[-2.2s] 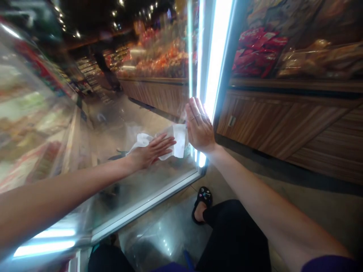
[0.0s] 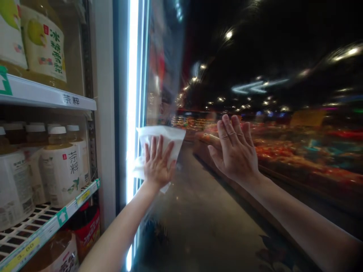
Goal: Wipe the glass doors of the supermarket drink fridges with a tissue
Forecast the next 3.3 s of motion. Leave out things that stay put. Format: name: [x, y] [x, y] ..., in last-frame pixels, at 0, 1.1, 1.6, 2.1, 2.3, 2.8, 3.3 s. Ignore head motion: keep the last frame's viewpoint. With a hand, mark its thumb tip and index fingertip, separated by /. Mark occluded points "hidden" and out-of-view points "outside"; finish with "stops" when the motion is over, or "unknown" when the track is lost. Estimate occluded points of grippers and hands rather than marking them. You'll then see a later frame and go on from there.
white tissue: [159, 153] [269, 150] [342, 134] [351, 105] [304, 94] [203, 132] [175, 188]
left hand: [175, 159]/[173, 140] [293, 166]/[342, 145] outside outside [330, 127]/outside [220, 147]/[240, 121] [187, 187]/[197, 173]
right hand: [208, 145]/[221, 119] [353, 154]/outside outside outside outside [273, 147]/[305, 114] [251, 183]/[284, 164]

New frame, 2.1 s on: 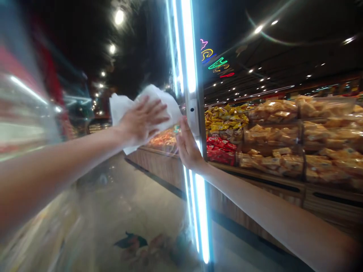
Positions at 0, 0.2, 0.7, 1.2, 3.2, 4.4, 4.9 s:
white tissue: [144, 116] [109, 112] [13, 171] outside [20, 205] [150, 158] [103, 184]
left hand: [160, 132]/[168, 119] [133, 133]/[141, 114] [65, 175]/[61, 145] [52, 241]/[37, 224] [73, 202]/[77, 176] [164, 162]/[171, 146] [120, 188]/[127, 168]
right hand: [176, 136]/[179, 117] [160, 138]/[167, 119] [116, 155]/[115, 127] [116, 192]/[114, 170] [158, 209]/[153, 193] [171, 153]/[172, 134] [141, 157]/[135, 135]

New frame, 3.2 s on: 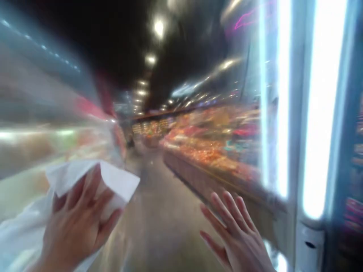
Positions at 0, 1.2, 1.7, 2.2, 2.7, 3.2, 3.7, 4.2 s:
white tissue: [77, 202] [197, 162] [144, 186] [89, 211] [33, 233] [51, 226] [106, 177] [175, 143]
left hand: [117, 204]/[119, 178] [217, 170]/[229, 149] [161, 193]/[168, 172] [113, 208]/[113, 184] [74, 220]/[58, 199] [91, 217]/[73, 198] [141, 185]/[131, 161] [196, 165]/[203, 140]
right hand: [206, 230]/[203, 212] [227, 158]/[233, 131] [185, 161]/[179, 134] [157, 196]/[158, 169] [151, 205]/[153, 185] [154, 215]/[159, 195] [207, 200]/[223, 178] [228, 193]/[247, 172]

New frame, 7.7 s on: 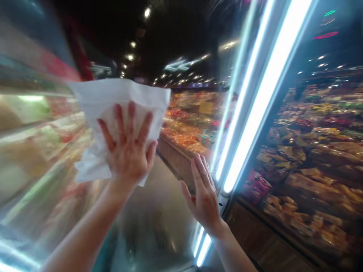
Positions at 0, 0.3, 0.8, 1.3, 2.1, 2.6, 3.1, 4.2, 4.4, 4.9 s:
white tissue: [121, 125] [178, 152] [196, 153] [189, 151] [121, 141] [101, 166] [145, 183] [222, 130] [207, 162] [169, 153]
left hand: [153, 147]/[152, 122] [189, 169]/[203, 154] [183, 164]/[187, 149] [110, 173]/[97, 151] [62, 191]/[31, 169] [49, 194]/[6, 173] [99, 200]/[77, 183] [137, 178]/[132, 156] [130, 178]/[124, 157] [101, 194]/[82, 175]
right hand: [183, 180]/[194, 159] [203, 176]/[218, 156] [189, 173]/[188, 147] [168, 167]/[168, 150] [94, 162]/[92, 136] [71, 188]/[74, 169] [132, 185]/[127, 177] [210, 151]/[201, 140] [190, 166]/[188, 160] [152, 169]/[146, 152]

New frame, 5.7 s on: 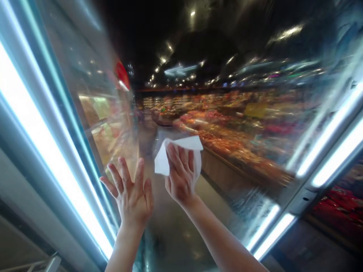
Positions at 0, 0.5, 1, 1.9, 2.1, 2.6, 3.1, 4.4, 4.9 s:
white tissue: [179, 159] [208, 121] [243, 140] [255, 169] [250, 140] [169, 126] [138, 150] [185, 51] outside
left hand: [145, 179]/[141, 161] [160, 167]/[160, 145] [199, 166]/[210, 146] [209, 172]/[221, 154] [193, 178]/[204, 160] [129, 173]/[127, 156] [121, 181]/[108, 168] [147, 81]/[142, 8] [189, 48]/outside
right hand: [168, 167]/[164, 150] [192, 142]/[186, 124] [228, 158]/[225, 141] [239, 174]/[235, 162] [224, 160]/[221, 145] [159, 143]/[152, 125] [137, 163]/[121, 155] [175, 77]/[159, 54] [226, 8]/outside

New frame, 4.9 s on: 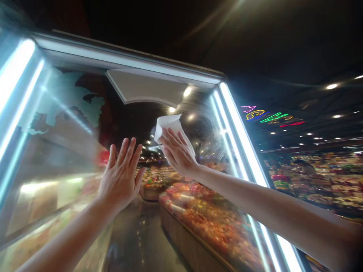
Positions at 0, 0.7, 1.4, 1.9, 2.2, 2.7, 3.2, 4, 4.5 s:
white tissue: [174, 136] [205, 140] [178, 124] [124, 116] [115, 127] [110, 139] [113, 169] [122, 215] [147, 209]
left hand: [144, 168]/[143, 144] [173, 158]/[170, 138] [134, 141]/[132, 123] [87, 137]/[85, 117] [87, 141]/[87, 120] [86, 160]/[86, 136] [84, 180]/[83, 155] [83, 227]/[74, 197] [89, 239]/[80, 208]
right hand: [165, 149]/[157, 138] [200, 145]/[191, 137] [166, 126]/[162, 116] [111, 123]/[104, 109] [100, 137]/[95, 120] [90, 156]/[91, 136] [95, 174]/[97, 152] [107, 223]/[105, 194] [132, 226]/[133, 196]

